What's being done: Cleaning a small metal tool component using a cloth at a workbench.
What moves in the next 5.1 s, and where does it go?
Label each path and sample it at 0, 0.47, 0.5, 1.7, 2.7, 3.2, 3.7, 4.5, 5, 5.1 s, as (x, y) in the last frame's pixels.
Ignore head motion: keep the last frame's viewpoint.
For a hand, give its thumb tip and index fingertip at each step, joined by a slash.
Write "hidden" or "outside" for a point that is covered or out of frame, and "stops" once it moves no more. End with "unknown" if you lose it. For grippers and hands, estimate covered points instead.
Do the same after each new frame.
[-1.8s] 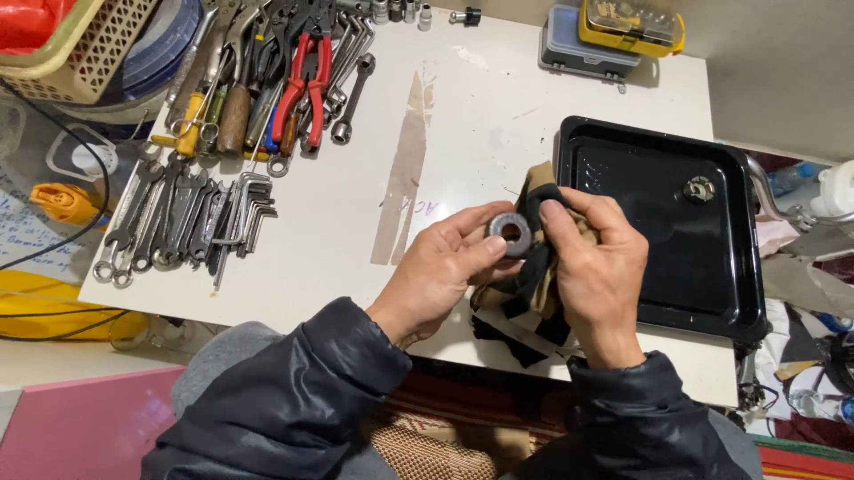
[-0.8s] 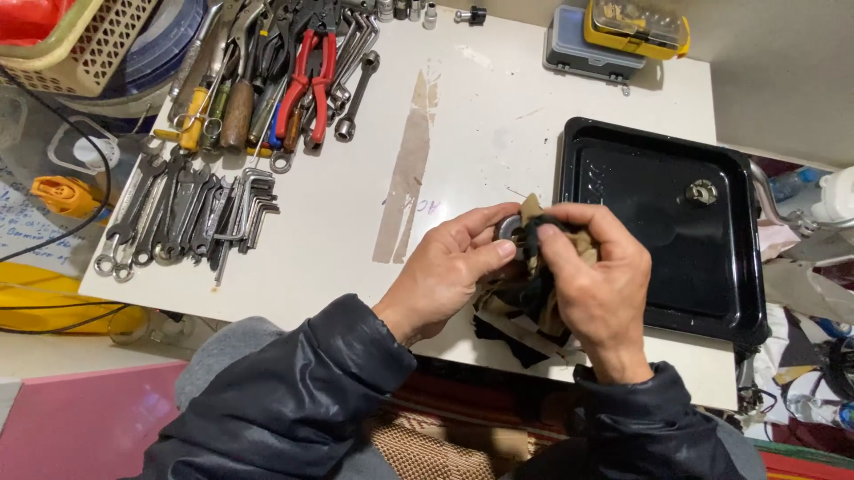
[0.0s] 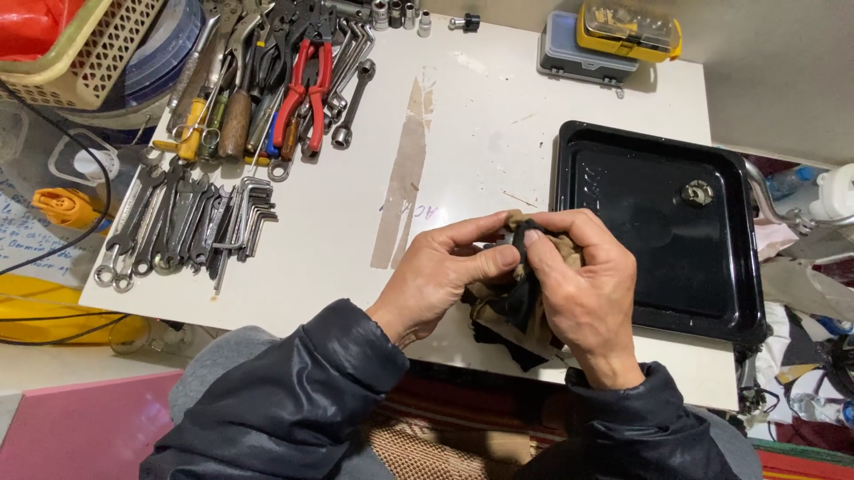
dark metal ring: (507, 240) (513, 240) (514, 240) hidden (502, 231) (492, 249) (494, 233) (491, 236) stops
black and tan camouflage cloth: (524, 273) (529, 279) (529, 279) (520, 283) (511, 300) (509, 300) (530, 291) (503, 291) stops
left hand: (518, 254)/(512, 215) (522, 260)/(512, 223) (523, 261)/(513, 223) (515, 244)/(509, 227) (518, 256)/(500, 209) (498, 219)/(505, 250) (505, 243)/(507, 210) (478, 258)/(501, 237) (489, 244)/(499, 221) (489, 250)/(505, 233)
right hand: (533, 241)/(528, 225) (538, 238)/(532, 228) (538, 236)/(532, 226) (532, 240)/(526, 229) (517, 253)/(510, 245) (506, 267)/(496, 256) (539, 237)/(539, 220) (502, 231)/(499, 223) (517, 235)/(512, 226) (514, 228)/(511, 216)

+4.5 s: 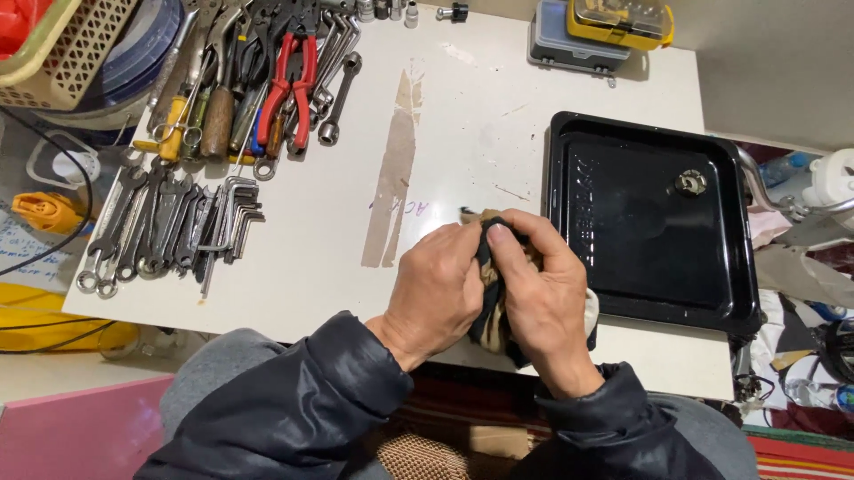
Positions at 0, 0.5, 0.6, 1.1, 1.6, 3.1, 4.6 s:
dark metal ring: (481, 231) (479, 233) (480, 233) (488, 234) (484, 253) (491, 239) (488, 239)
black and tan camouflage cloth: (494, 287) (500, 286) (498, 284) (507, 288) (502, 294) (505, 297) (510, 300)
left hand: (469, 253)/(492, 232) (479, 240)/(489, 215) (480, 245)/(495, 227) (496, 245)/(495, 220) (491, 261)/(500, 249) (503, 252)/(500, 229) (503, 251)/(496, 228)
right hand: (491, 226)/(489, 217) (507, 229)/(502, 220) (504, 222)/(501, 210) (522, 217)/(510, 210) (498, 235)/(493, 230) (525, 229)/(504, 235) (516, 239)/(507, 244)

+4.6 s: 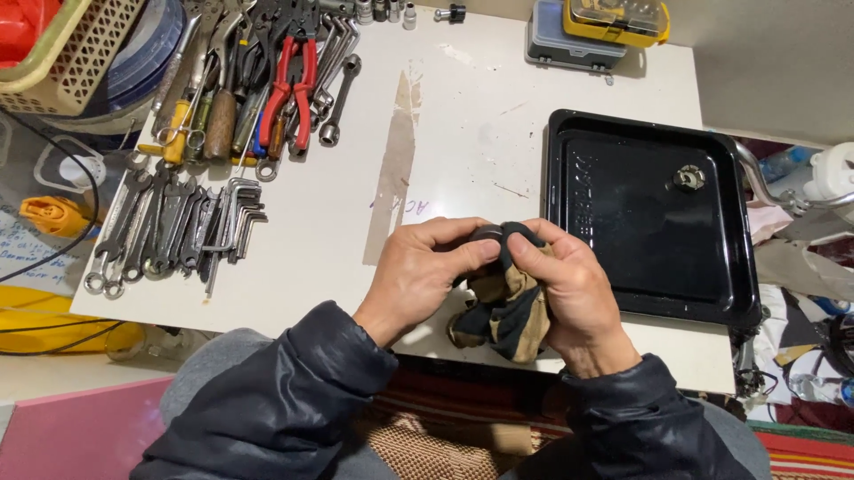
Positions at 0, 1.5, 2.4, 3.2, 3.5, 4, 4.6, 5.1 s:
dark metal ring: (486, 236) hidden hidden (491, 244) (483, 230) (488, 241) (488, 257) (494, 254)
black and tan camouflage cloth: (508, 296) (491, 254) (482, 271) (491, 279) (504, 277) (504, 277) (502, 291) (512, 289)
left hand: (501, 247)/(494, 225) (477, 239)/(485, 243) (480, 232)/(477, 243) (487, 226)/(485, 238) (487, 219)/(483, 230) (486, 220)/(492, 232) (491, 236)/(489, 248) (492, 236)/(498, 246)
right hand: (513, 235)/(505, 241) (482, 245)/(488, 216) (493, 229)/(488, 216) (507, 227)/(498, 213) (527, 218)/(515, 203) (528, 216)/(521, 198) (506, 231)/(504, 212) (515, 238)/(512, 219)

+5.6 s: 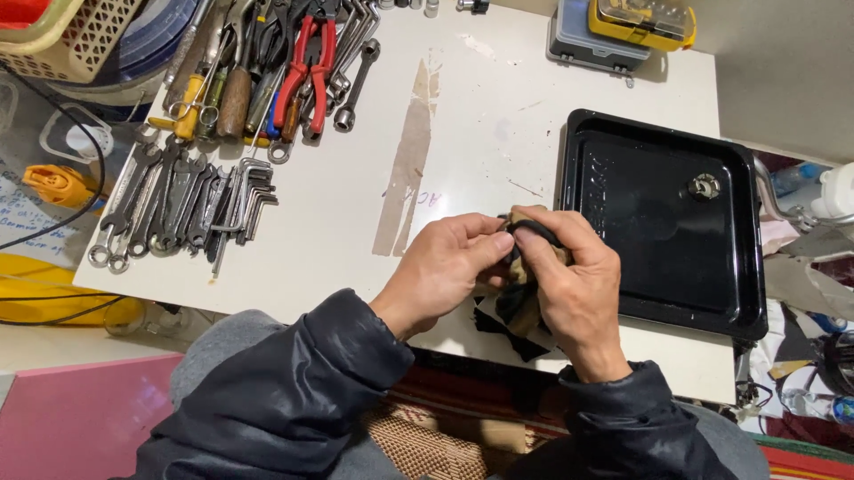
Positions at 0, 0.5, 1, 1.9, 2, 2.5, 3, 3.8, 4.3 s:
dark metal ring: (512, 251) (515, 252) (508, 251) (525, 250) (518, 254) (500, 232) (498, 240) (504, 232) (510, 232)
black and tan camouflage cloth: (520, 277) (532, 301) (538, 298) (542, 300) (539, 299) (510, 290) (514, 290) (524, 281) (529, 273)
left hand: (514, 237)/(516, 234) (510, 239)/(518, 239) (503, 239)/(513, 239) (527, 246)/(535, 244) (523, 250)/(529, 253) (488, 227)/(498, 220) (491, 231)/(502, 228) (494, 222)/(502, 226) (506, 230)/(509, 223)
right hand: (519, 229)/(517, 209) (529, 242)/(533, 218) (529, 239)/(530, 221) (545, 244)/(542, 228) (533, 249)/(532, 230) (521, 232)/(519, 209) (515, 237)/(517, 220) (524, 227)/(524, 207) (533, 223)/(540, 209)

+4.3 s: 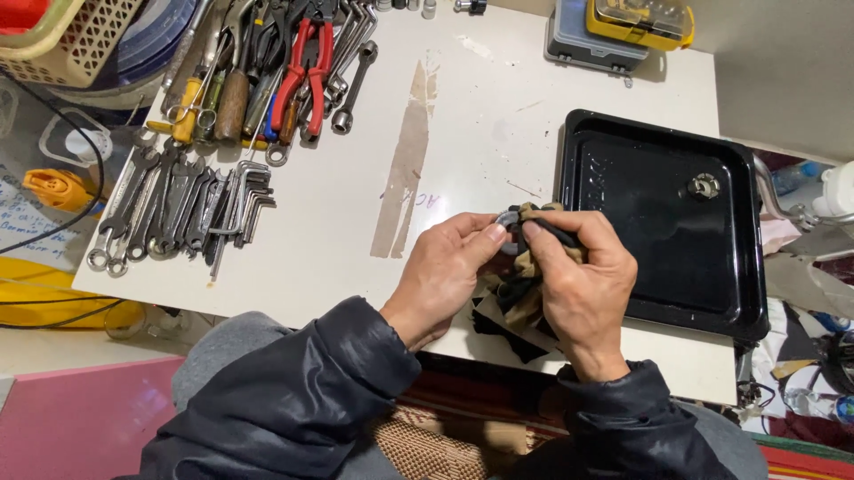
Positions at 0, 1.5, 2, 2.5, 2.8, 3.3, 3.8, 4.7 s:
black and tan camouflage cloth: (527, 273) (517, 281) (540, 263) (524, 233) (514, 264) (502, 270) (526, 289) (500, 276)
left hand: (504, 230)/(507, 223) (502, 210)/(508, 201) (501, 224)/(509, 214) (510, 228)/(527, 214) (507, 239)/(525, 235) (507, 212)/(520, 223) (529, 244)/(533, 235) (495, 195)/(522, 228)
right hand: (531, 223)/(538, 209) (514, 246)/(537, 200) (573, 211)/(574, 197) (522, 232)/(521, 203) (529, 233)/(530, 210) (525, 240)/(520, 204) (551, 210)/(533, 208) (526, 221)/(516, 201)

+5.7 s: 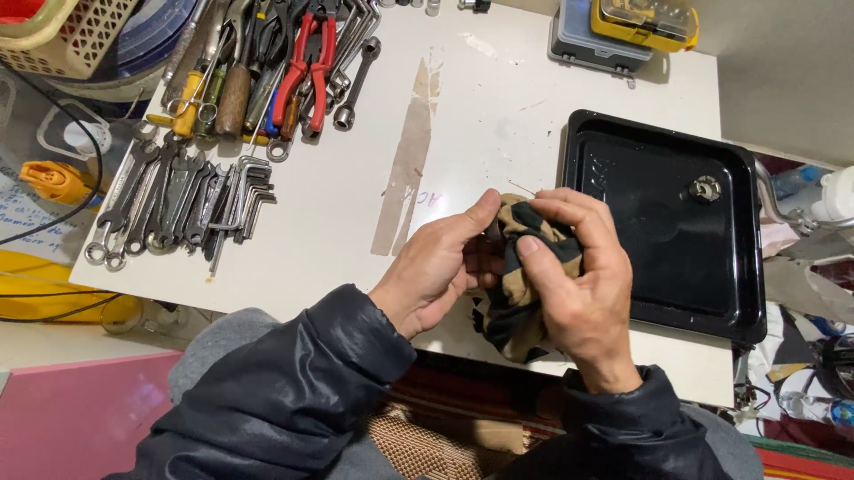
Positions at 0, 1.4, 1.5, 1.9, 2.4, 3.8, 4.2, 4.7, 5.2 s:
dark metal ring: hidden hidden hidden hidden hidden hidden hidden (514, 232) (510, 255)
black and tan camouflage cloth: (520, 276) (502, 273) (511, 275) (507, 273) (503, 279) (504, 293) (505, 273) (531, 280) (531, 301)
left hand: (499, 183)/(518, 227) (524, 217)/(529, 224) (525, 230)/(527, 231) (520, 211)/(527, 229) (508, 204)/(518, 221) (515, 206)/(515, 215) (492, 196)/(511, 218) (504, 197)/(519, 229) (513, 219)/(512, 248)
right hand: (526, 237)/(539, 203) (544, 223)/(538, 211) (554, 205)/(536, 213) (542, 227)/(535, 217) (524, 235)/(527, 219) (532, 226)/(530, 213) (514, 239)/(529, 214) (554, 222)/(567, 196) (520, 250)/(523, 226)

